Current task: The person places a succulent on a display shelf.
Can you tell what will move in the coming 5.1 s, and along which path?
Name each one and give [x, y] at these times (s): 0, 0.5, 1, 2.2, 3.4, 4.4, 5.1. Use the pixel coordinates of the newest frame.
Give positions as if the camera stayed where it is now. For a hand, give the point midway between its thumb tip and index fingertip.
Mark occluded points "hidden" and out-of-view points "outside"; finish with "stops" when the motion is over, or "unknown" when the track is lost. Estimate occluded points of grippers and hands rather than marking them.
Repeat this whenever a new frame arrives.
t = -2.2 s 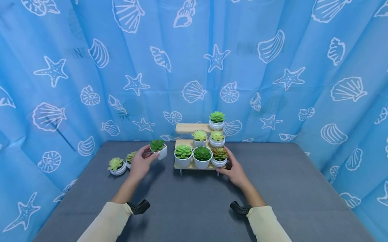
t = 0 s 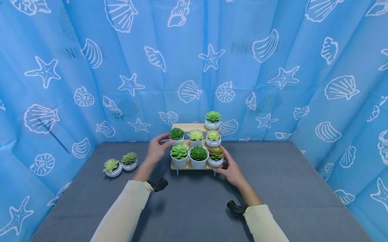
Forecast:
left hand: [176, 137] [177, 138] [171, 142] [140, 172] [109, 179] [112, 169] [115, 168]

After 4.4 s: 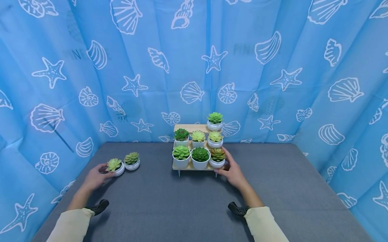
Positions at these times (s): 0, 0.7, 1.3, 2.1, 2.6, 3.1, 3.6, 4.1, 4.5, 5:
pale yellow-green succulent in round white pot: [115, 167] [115, 167] [113, 166] [107, 164] [106, 155] [109, 146] [118, 138] [134, 128] [147, 124] [159, 124]
left hand: [115, 169] [117, 167] [115, 167] [108, 164] [108, 155] [110, 146] [120, 137] [136, 128] [150, 124] [161, 124]

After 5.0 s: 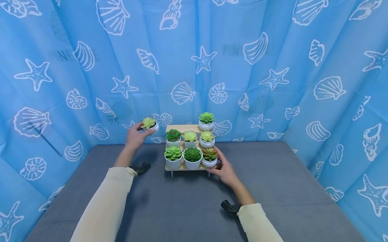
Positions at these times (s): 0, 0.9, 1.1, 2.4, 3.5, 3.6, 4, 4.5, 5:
pale yellow-green succulent in round white pot: [150, 125] [160, 125] [160, 124] [165, 123] [171, 122] [171, 122] [173, 122] [178, 122] [181, 122]
left hand: [153, 125] [162, 125] [162, 124] [166, 124] [169, 124] [169, 124] [169, 123] [173, 124] [178, 124]

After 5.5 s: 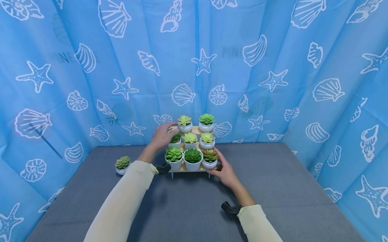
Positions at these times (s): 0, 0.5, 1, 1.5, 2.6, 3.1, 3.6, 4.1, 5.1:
left hand: [182, 126] [184, 126] [185, 127] [175, 127] [158, 133] [148, 141] [142, 148] [135, 155] [126, 162]

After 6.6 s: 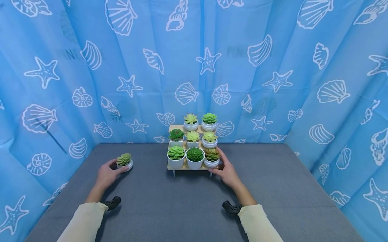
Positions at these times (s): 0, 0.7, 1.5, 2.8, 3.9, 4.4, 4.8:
olive green succulent in round white pot: [125, 161] [125, 156] [132, 149] [152, 129] [164, 120] [169, 121] [170, 121]
left hand: [126, 163] [126, 158] [135, 150] [156, 129] [168, 122] stops

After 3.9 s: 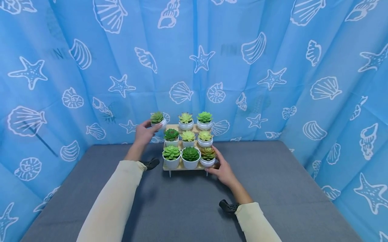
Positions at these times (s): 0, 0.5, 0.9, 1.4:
olive green succulent in round white pot: [158, 120] [164, 121] [165, 121] [169, 121]

